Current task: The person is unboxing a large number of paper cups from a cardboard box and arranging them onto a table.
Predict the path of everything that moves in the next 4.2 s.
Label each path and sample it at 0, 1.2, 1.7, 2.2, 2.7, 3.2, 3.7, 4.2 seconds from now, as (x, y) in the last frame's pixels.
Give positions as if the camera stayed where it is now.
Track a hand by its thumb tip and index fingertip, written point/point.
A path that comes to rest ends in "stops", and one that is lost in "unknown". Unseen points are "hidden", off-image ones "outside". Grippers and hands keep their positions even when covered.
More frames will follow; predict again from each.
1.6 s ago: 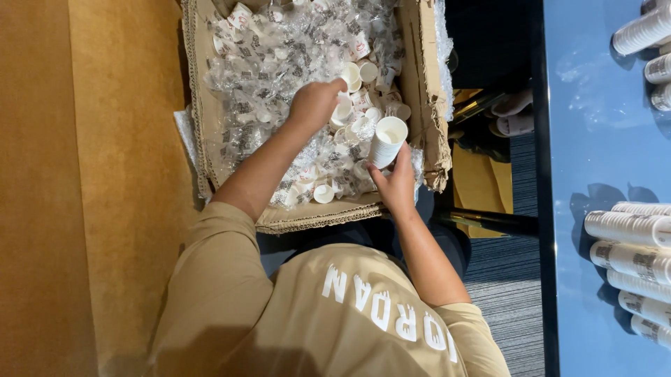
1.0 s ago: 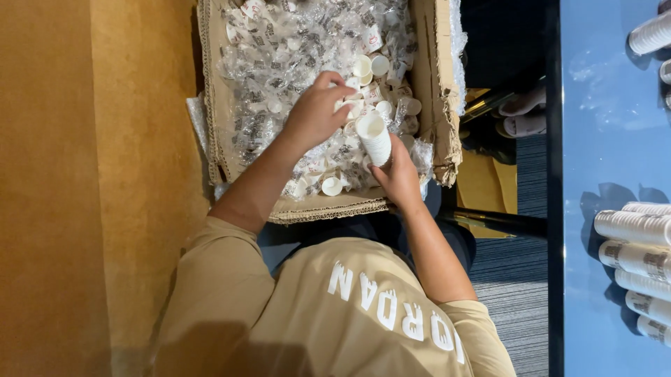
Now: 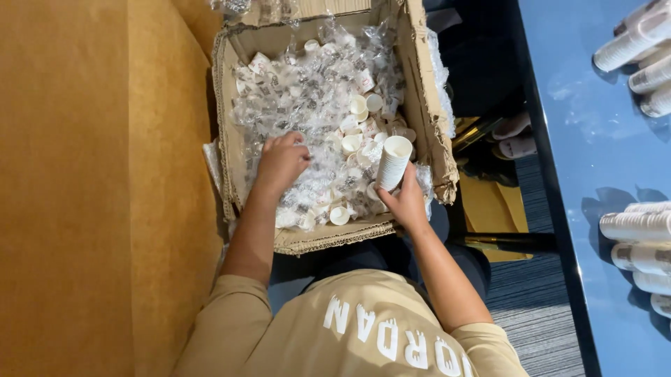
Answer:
tall stack of paper cups: (393, 162) (485, 108) (460, 113) (433, 123) (430, 140) (421, 151) (418, 157) (405, 155)
clear plastic sleeve: hidden (388, 156) (399, 164) (391, 168) (391, 173) (396, 180) stops
left hand: (308, 173)/(307, 165) (383, 160)/(384, 153) (389, 173)/(398, 164) (388, 163)/(387, 161) (385, 166)/(380, 163) (394, 184)/(394, 140) (398, 188)/(388, 125) (396, 186)/(390, 127)
right hand: (377, 189)/(401, 158) (462, 132)/(473, 106) (433, 134)/(453, 110) (403, 156)/(428, 117) (416, 163)/(425, 127) (409, 175)/(414, 143) (409, 185)/(421, 146) (408, 183)/(422, 157)

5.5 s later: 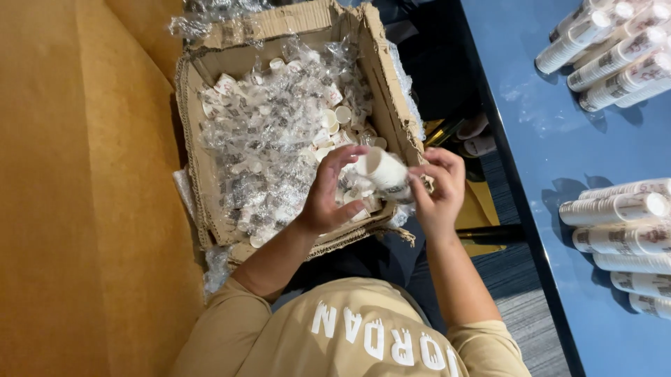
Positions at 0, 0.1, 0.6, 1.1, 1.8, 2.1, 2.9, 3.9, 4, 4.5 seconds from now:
tall stack of paper cups: (387, 175) (401, 167) (391, 190) (370, 188) (362, 213) (373, 177) (362, 206) (385, 223) (383, 224) (393, 221)
clear plastic sleeve: (392, 190) (403, 189) (390, 211) (367, 199) (362, 213) (375, 182) (360, 211) (383, 227) (381, 228) (392, 224)
left hand: (365, 204)/(352, 149) (365, 207)/(354, 154) (392, 201)/(395, 174) (364, 177)/(355, 173) (363, 178)/(354, 173) (368, 174)/(364, 172) (355, 146)/(354, 144) (399, 179)/(393, 163) (393, 167)/(386, 151) (396, 182)/(396, 167)
right hand: (406, 180)/(413, 175) (412, 176)/(421, 172) (401, 185)/(409, 181) (400, 187)/(405, 181) (395, 184)/(397, 182) (398, 174)/(399, 171) (366, 196)/(378, 183) (436, 176)/(449, 156) (423, 172)/(428, 155) (420, 165)/(415, 163)

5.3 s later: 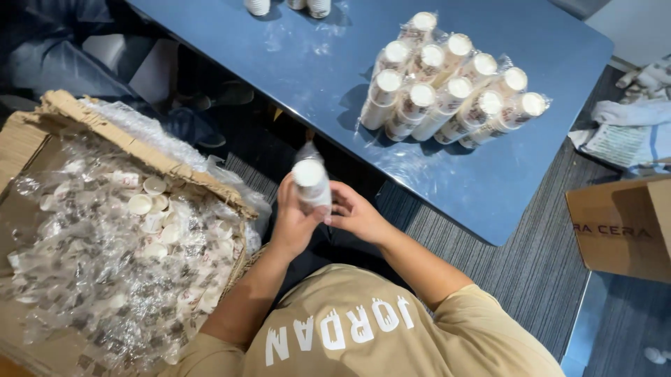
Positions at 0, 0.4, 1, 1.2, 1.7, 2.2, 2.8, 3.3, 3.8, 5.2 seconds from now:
tall stack of paper cups: (311, 186) (465, 186) (466, 150) (467, 148) (474, 140) (478, 140) (469, 141) (472, 137) (476, 132) (462, 117)
clear plastic sleeve: (311, 186) (469, 186) (468, 149) (469, 147) (476, 139) (481, 139) (471, 141) (474, 136) (478, 131) (462, 117)
bunch of wrapped cup stacks: (446, 89) (446, 89) (425, 102) (429, 103) (433, 100) (439, 99) (435, 100) (445, 98) (445, 94) (422, 93)
left hand: (324, 205)/(304, 177) (343, 141)/(327, 107) (354, 82)/(368, 63) (361, 84)/(380, 68) (366, 86)/(380, 66) (349, 84)/(358, 62) (367, 92)/(371, 75) (386, 89)/(387, 70) (354, 94)/(347, 75) (223, 258)/(216, 242)
right hand: (327, 217)/(320, 185) (429, 197)/(449, 180) (431, 168)/(451, 143) (431, 169)/(439, 155) (436, 161)/(461, 132) (470, 168)/(499, 114) (488, 133)/(479, 124) (493, 130)/(484, 120) (513, 116)/(509, 98) (232, 223)/(227, 217)

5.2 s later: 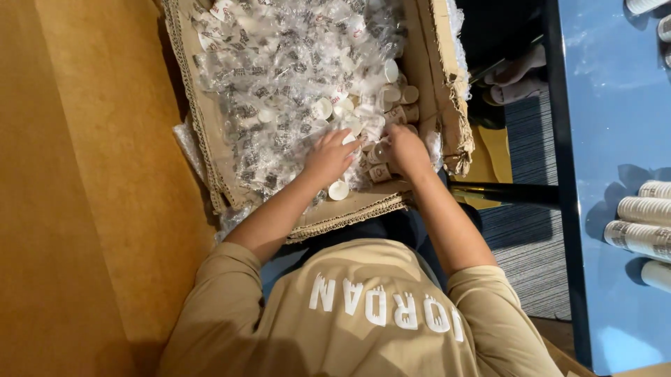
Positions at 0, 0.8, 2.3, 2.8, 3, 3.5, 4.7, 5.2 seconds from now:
short stack of paper cups: hidden (373, 138) (391, 141) (385, 137) (379, 150) (389, 140) (378, 145) (388, 134)
heap of clear plastic wrappers: (283, 84) (283, 84) (283, 84) (283, 84) (283, 84) (283, 84) (283, 84) (332, 53)
left hand: (353, 159)/(362, 141) (363, 153)/(363, 130) (381, 138)/(378, 122) (417, 87)/(421, 75) (382, 63)/(385, 61) (382, 135)/(385, 131) (294, 131)/(269, 110) (362, 88)/(327, 67)
right hand: (387, 141)/(388, 132) (390, 146)/(392, 140) (385, 156)/(397, 118) (385, 157)/(396, 117) (383, 169)/(382, 130) (385, 155)/(406, 111) (373, 169)/(384, 125) (372, 157)/(399, 110)

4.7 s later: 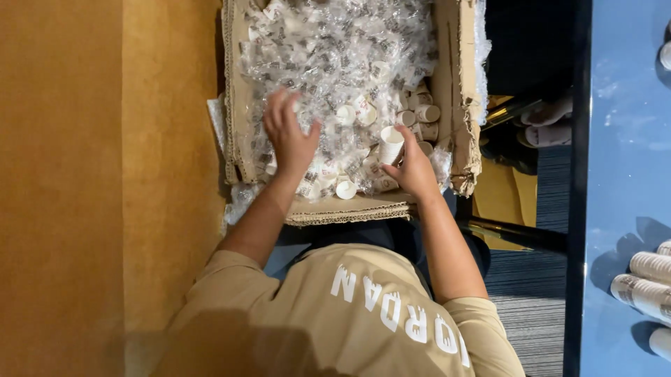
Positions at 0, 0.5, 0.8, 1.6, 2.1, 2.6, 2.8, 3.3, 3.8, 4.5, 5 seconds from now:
short stack of paper cups: (390, 146) (401, 136) (408, 130) (400, 136) (411, 131) (411, 130) (408, 130) (397, 135) (428, 131) (404, 137) (405, 133)
white paper cup: hidden hidden hidden (333, 143) (348, 126) (387, 146) hidden hidden hidden hidden hidden
white paper cup: hidden hidden hidden hidden hidden hidden hidden hidden (376, 143) (382, 163) hidden
heap of clear plastic wrappers: (320, 68) (363, 62) (361, 70) (350, 72) stops
left hand: (315, 118)/(296, 93) (385, 97)/(357, 74) (350, 96)/(362, 86) (316, 151)/(324, 134) (350, 142)/(353, 114) (388, 142)/(386, 127) (350, 147)/(346, 139) (298, 137)/(300, 130) (377, 159)/(370, 137) (360, 160)/(355, 152) (311, 119)/(310, 114)
right hand: (382, 168)/(398, 126) (383, 157)/(415, 115) (390, 148)/(434, 110) (385, 156)/(421, 112) (391, 150)/(437, 111) (397, 154)/(433, 111) (390, 154)/(428, 113) (382, 160)/(415, 114) (415, 145)/(460, 120) (390, 157)/(424, 116) (389, 152)/(423, 113)

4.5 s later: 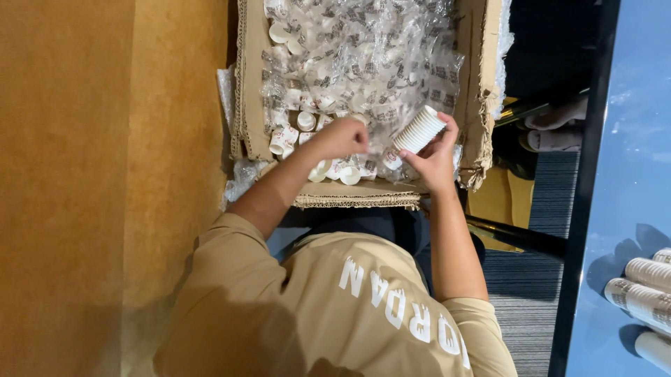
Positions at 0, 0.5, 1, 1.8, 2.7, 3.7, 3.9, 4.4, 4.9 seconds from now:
short stack of paper cups: (419, 131) (420, 127) (437, 129) (424, 125) (408, 127) (394, 144) (387, 144) (432, 121) (426, 122)
white paper cup: hidden (326, 101) (384, 139) (398, 150) hidden hidden hidden hidden hidden
heap of clear plastic wrappers: (372, 63) (372, 63) (372, 63) (372, 63) (402, 63) (394, 61) (394, 61) (394, 61) (384, 27)
left hand: (370, 151)/(365, 142) (321, 104)/(320, 99) (380, 148)/(381, 126) (279, 24)/(275, 17) (345, 67)/(346, 67) (383, 114)/(390, 92) (386, 124)/(393, 110) (376, 173)/(383, 160) (361, 75)/(371, 67)
right hand: (403, 150)/(441, 112) (402, 145)/(441, 109) (425, 140)/(468, 115) (406, 145)/(451, 107) (392, 149)/(430, 106) (387, 162)/(407, 111) (384, 166)/(400, 115) (405, 138)/(456, 105) (404, 140)/(457, 104)

